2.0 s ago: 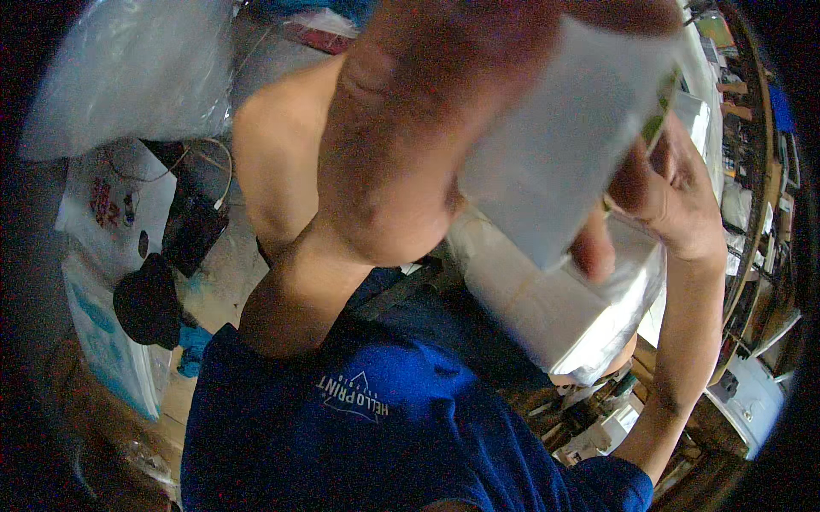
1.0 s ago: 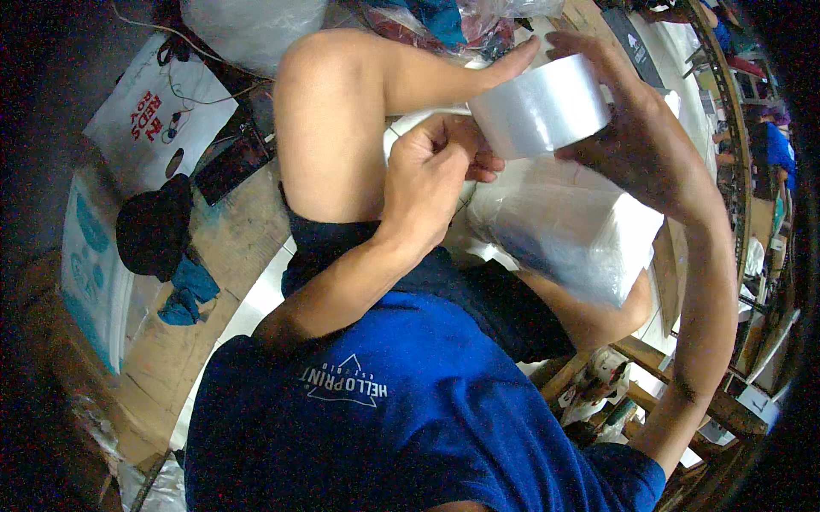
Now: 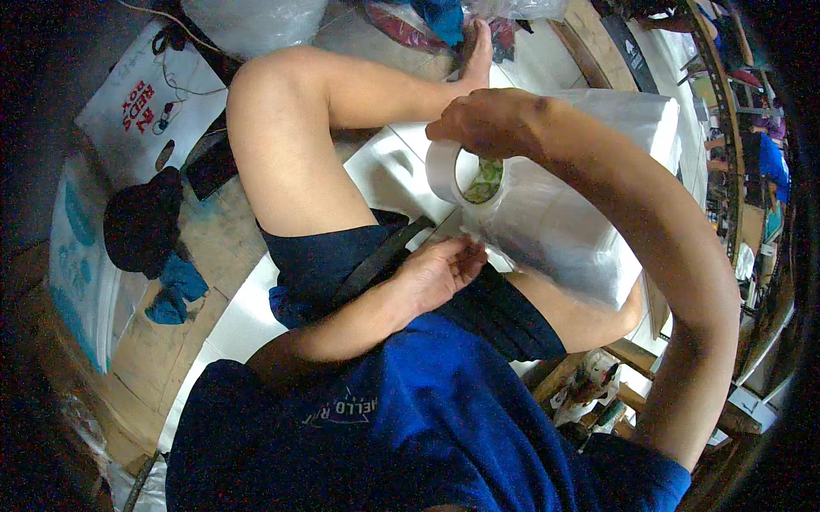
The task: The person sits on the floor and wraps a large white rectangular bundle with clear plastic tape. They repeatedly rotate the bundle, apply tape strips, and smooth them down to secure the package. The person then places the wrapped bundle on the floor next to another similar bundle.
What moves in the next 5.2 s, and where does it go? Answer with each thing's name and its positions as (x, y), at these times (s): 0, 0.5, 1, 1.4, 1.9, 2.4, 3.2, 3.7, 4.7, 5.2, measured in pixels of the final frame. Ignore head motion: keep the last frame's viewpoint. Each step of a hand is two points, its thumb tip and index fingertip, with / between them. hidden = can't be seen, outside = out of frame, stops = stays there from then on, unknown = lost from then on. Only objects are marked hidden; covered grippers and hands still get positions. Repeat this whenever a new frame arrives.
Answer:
clear tape roll with green core: (466, 170) (461, 200) (461, 213) (459, 214) (461, 209) (468, 204) (491, 176) (552, 91) (575, 78) (604, 77)
white plastic-wrapped bundle: (577, 198) (577, 198) (577, 198) (577, 198) (577, 198) (577, 198) (599, 172) (608, 136) (617, 88) (620, 77)
left hand: (461, 234)/(468, 238) (472, 252)/(478, 254) (485, 254)/(492, 257) (484, 251)/(495, 255) (495, 246)/(505, 257) (460, 238)/(473, 241) (533, 263)/(509, 224) (539, 272)/(528, 223) (538, 185)/(508, 159) (541, 186)/(512, 154)
right hand: (466, 137)/(449, 130) (458, 173)/(443, 168) (453, 185)/(440, 184) (440, 189)/(435, 191) (455, 181)/(444, 180) (463, 176)/(444, 176) (479, 145)/(463, 147) (545, 68)/(533, 68) (564, 52)/(561, 52) (608, 61)/(584, 51)

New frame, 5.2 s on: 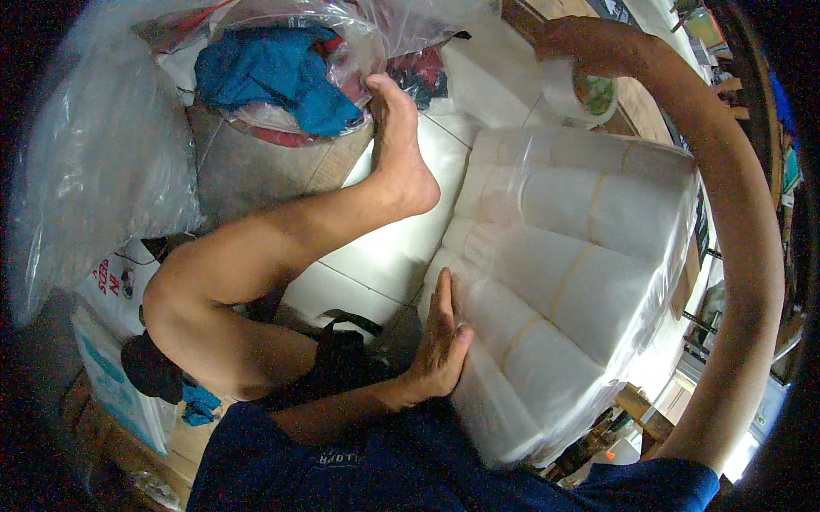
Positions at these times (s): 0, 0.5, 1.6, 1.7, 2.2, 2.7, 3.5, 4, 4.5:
clear tape roll with green core: (580, 92) (595, 102) (588, 102) (606, 118) (601, 112) (612, 120) (599, 158) (590, 183) (583, 137)
white plastic-wrapped bundle: (557, 275) (557, 271) (559, 264) (564, 272) (564, 268) (565, 269) (542, 275) (469, 214) (403, 162)
left hand: (471, 327)/(443, 272) (469, 331)/(442, 278) (473, 331)/(448, 274) (467, 329)/(450, 273) (551, 252)/(524, 173) (549, 249)/(525, 174) (489, 225)/(490, 181) (386, 281)/(399, 261) (345, 250)/(369, 231)
right hand: (584, 65)/(546, 56) (602, 86)/(564, 73) (591, 89)/(556, 79) (598, 106)/(569, 86) (607, 109)/(576, 85) (612, 119)/(590, 98) (618, 204)/(614, 188) (578, 194)/(591, 189) (579, 154)/(606, 157)

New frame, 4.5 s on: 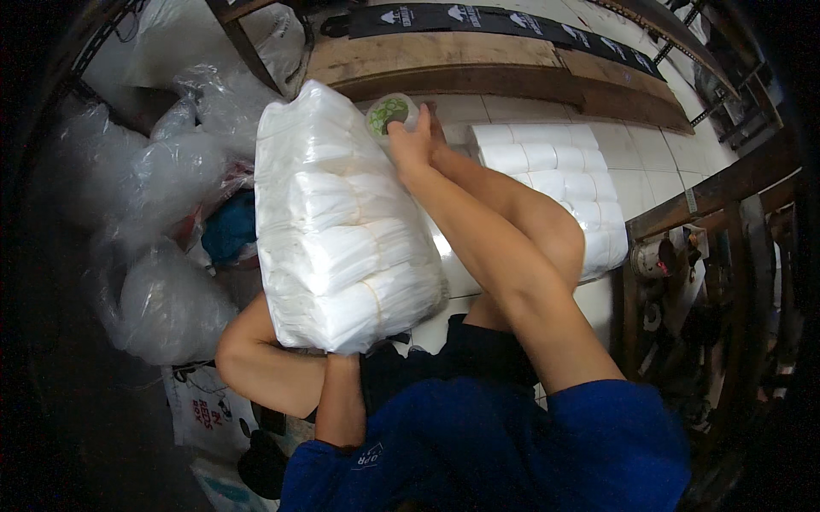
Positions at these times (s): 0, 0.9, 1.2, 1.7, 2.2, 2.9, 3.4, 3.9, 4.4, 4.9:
clear tape roll with green core: (391, 116) (359, 175) (390, 239) (424, 328) (417, 319) (417, 328) (414, 330) (416, 325) (408, 323) (406, 313)
white plastic-wrapped bundle: (340, 224) (350, 227) (348, 223) (358, 222) stops
left hand: (329, 287)/(346, 272) (367, 273)/(383, 256) (369, 275)/(387, 255) (377, 274)/(396, 256) (372, 278)/(392, 268) (355, 88)/(338, 72) (379, 183)/(362, 146) (403, 258)/(394, 211) (384, 321)/(401, 286) (377, 321)/(403, 294)
right hand: (393, 126)/(423, 107) (352, 162)/(364, 133) (381, 230)/(392, 198) (420, 325)/(423, 285) (411, 334)/(411, 293) (411, 350)/(412, 306) (412, 353)/(420, 305) (415, 329)/(418, 313) (406, 319)/(414, 313) (402, 318)/(409, 304)

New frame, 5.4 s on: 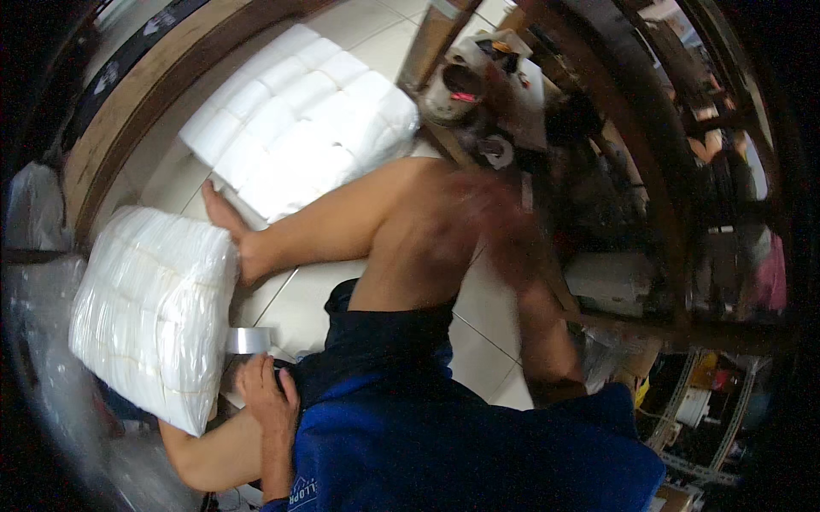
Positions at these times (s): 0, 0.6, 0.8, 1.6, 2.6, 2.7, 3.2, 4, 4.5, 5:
clear tape roll with green core: (249, 340) (281, 320) (282, 322) (282, 329) (296, 338) (298, 340) (297, 355) (263, 391) (271, 382) (264, 364)
small utility knife: hidden hidden (525, 191) (233, 354) (238, 355) (239, 354) (254, 356) (360, 257) (441, 297) (522, 333)
left hand: (281, 374)/(263, 352) (254, 316)/(252, 313) (259, 325)/(259, 321) (263, 322)/(257, 316) (270, 327)/(268, 317) (270, 328)/(271, 317) (265, 345)/(275, 337) (256, 393)/(246, 372) (251, 382)/(251, 360) (212, 374)/(224, 346)
right hand: (404, 253)/(383, 222) (360, 211)/(360, 196) (358, 228)/(353, 210) (269, 335)/(270, 314) (266, 340)/(275, 319) (266, 340)/(276, 318) (282, 334)/(285, 322) (372, 229)/(351, 188) (453, 272)/(461, 264) (493, 215)/(506, 196)

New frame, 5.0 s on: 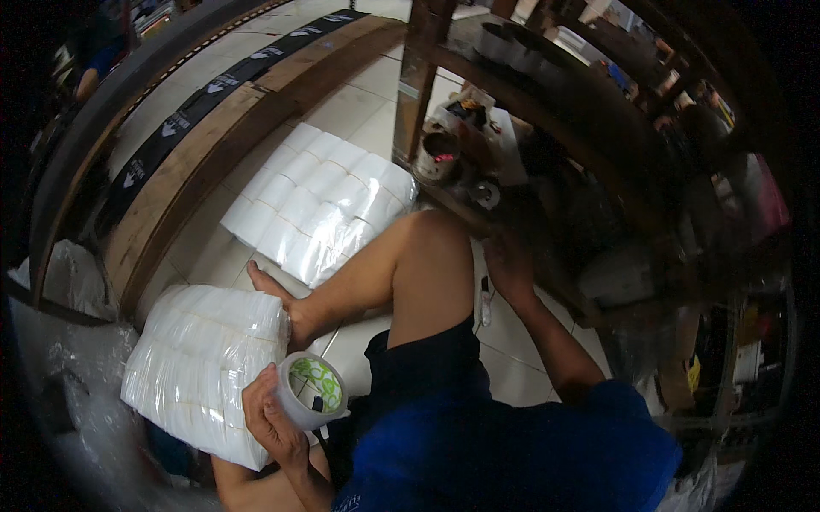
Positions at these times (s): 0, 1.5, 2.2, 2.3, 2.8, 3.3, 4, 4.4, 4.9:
clear tape roll with green core: (311, 389) (294, 386) (296, 385) (297, 380) (443, 188) hidden hidden hidden hidden
left hand: (266, 397)/(276, 378) (257, 386)/(265, 372) (279, 374)/(261, 361) (289, 381)/(261, 363) (249, 456)/(280, 379) unknown
right hand: (487, 249)/(495, 230) (318, 397)/(266, 343) (313, 398)/(289, 373) (312, 393)/(293, 377) (462, 217)/(443, 196) (610, 125)/(603, 105) (334, 176)/(309, 149) (320, 254)/(300, 216) (336, 244)/(317, 212)

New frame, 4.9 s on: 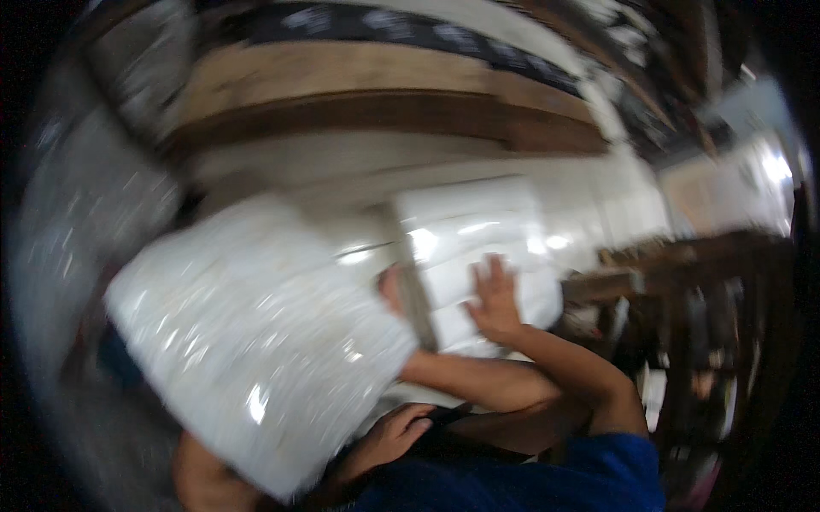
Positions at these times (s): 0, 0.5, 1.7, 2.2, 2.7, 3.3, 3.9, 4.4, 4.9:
white plastic-wrapped bundle: (263, 339) (263, 339) (256, 340) (292, 358) (491, 274) (485, 269) (486, 261) (487, 258) (486, 246)
left hand: (428, 425)/(428, 410) (147, 459)/(145, 430) (143, 351)/(165, 326) (144, 365)/(170, 331) (298, 233)/(339, 204) (396, 272)/(405, 252) (424, 280)/(404, 253) (440, 278)/(405, 250) (397, 293)/(397, 291)
right hand: (464, 306)/(474, 267) (247, 283)/(239, 211) (319, 244)/(308, 265) (370, 244)/(343, 258) (629, 184)/(586, 184) (552, 220)/(567, 217) (556, 211)/(565, 209) (560, 205)/(565, 206) (564, 207)/(565, 210)

